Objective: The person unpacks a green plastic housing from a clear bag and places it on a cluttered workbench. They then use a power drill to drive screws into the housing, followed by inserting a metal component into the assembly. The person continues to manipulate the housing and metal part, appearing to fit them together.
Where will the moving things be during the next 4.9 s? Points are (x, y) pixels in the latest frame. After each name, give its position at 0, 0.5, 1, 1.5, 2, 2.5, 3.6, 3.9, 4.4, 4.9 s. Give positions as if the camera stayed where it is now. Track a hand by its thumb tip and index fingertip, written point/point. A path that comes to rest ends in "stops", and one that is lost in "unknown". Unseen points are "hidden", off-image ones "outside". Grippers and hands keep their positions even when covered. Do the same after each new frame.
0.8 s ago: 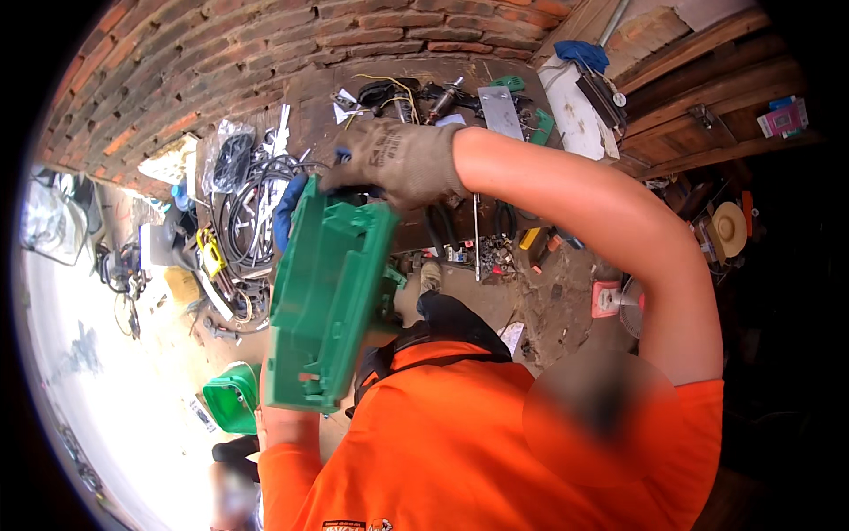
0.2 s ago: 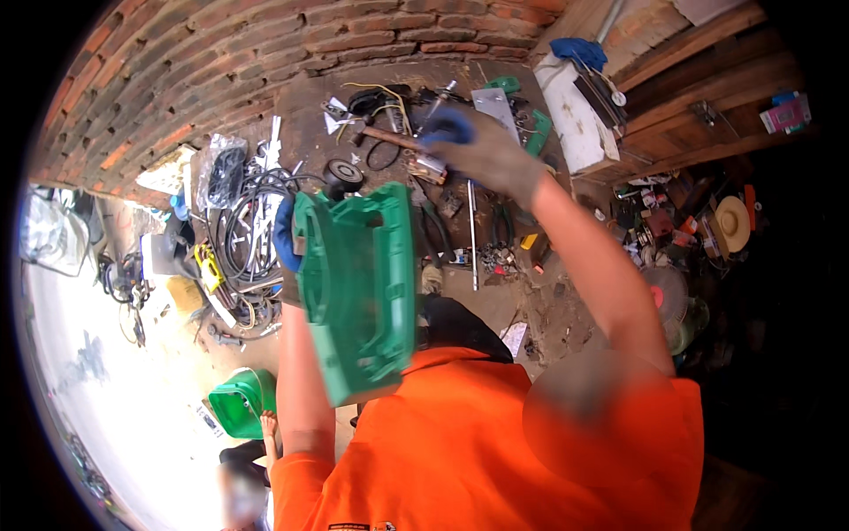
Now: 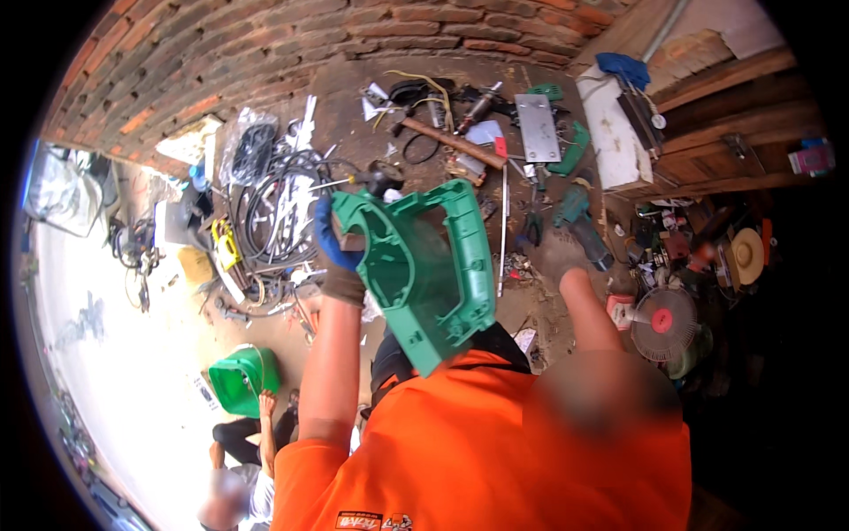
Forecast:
green plastic tool housing: (414, 265) (438, 261) (448, 257) (431, 255) (424, 260) (412, 253) (394, 245) (382, 244) (375, 211) (391, 239)
long-nose pliers with dark green handles: (533, 216) (533, 216) (549, 249) (440, 257) (438, 260) (437, 273) (388, 256) (377, 252) (380, 353) (383, 358)
left hand: (320, 203)/(342, 199) (327, 201)/(350, 193) (379, 207)/(354, 186) (357, 216)/(328, 187) (342, 217)/(330, 192) (320, 214)/(308, 198) (346, 222)/(286, 197) (341, 223)/(286, 196) (299, 208)/(271, 192) (309, 223)/(273, 199)
right hand: (519, 233)/(544, 231) (532, 235)/(537, 237) (566, 292)/(557, 270) (497, 290)/(480, 253) (483, 295)/(483, 260) (466, 315)/(478, 280) (453, 281)/(459, 261) (436, 281)/(435, 245) (445, 380)/(459, 354) (458, 367)/(460, 336)

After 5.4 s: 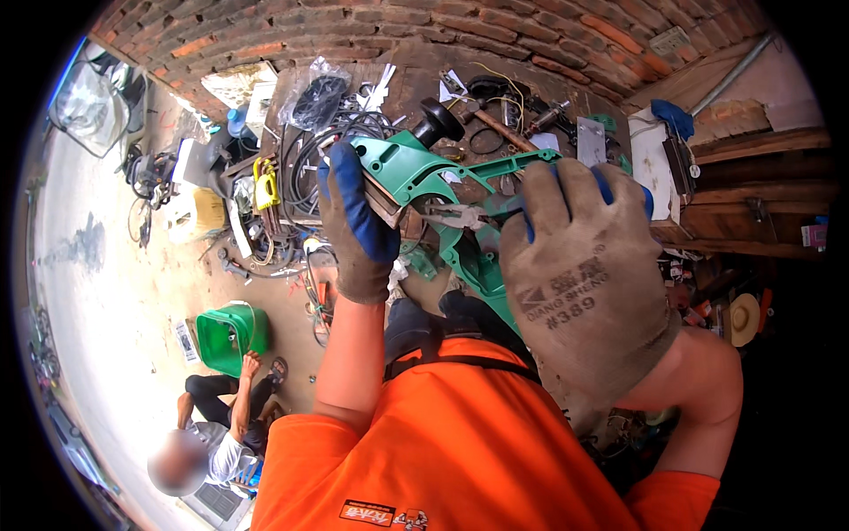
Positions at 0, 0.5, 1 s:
green plastic tool housing: (448, 202) (440, 195) (427, 197)
long-nose pliers with dark green handles: (471, 216) (463, 213) (440, 231)
left hand: (399, 183)/(347, 143) (373, 175)/(366, 146) (370, 177)/(370, 159)
right hand: (534, 261)/(544, 236) (494, 250)/(505, 223) (477, 281)/(481, 256)

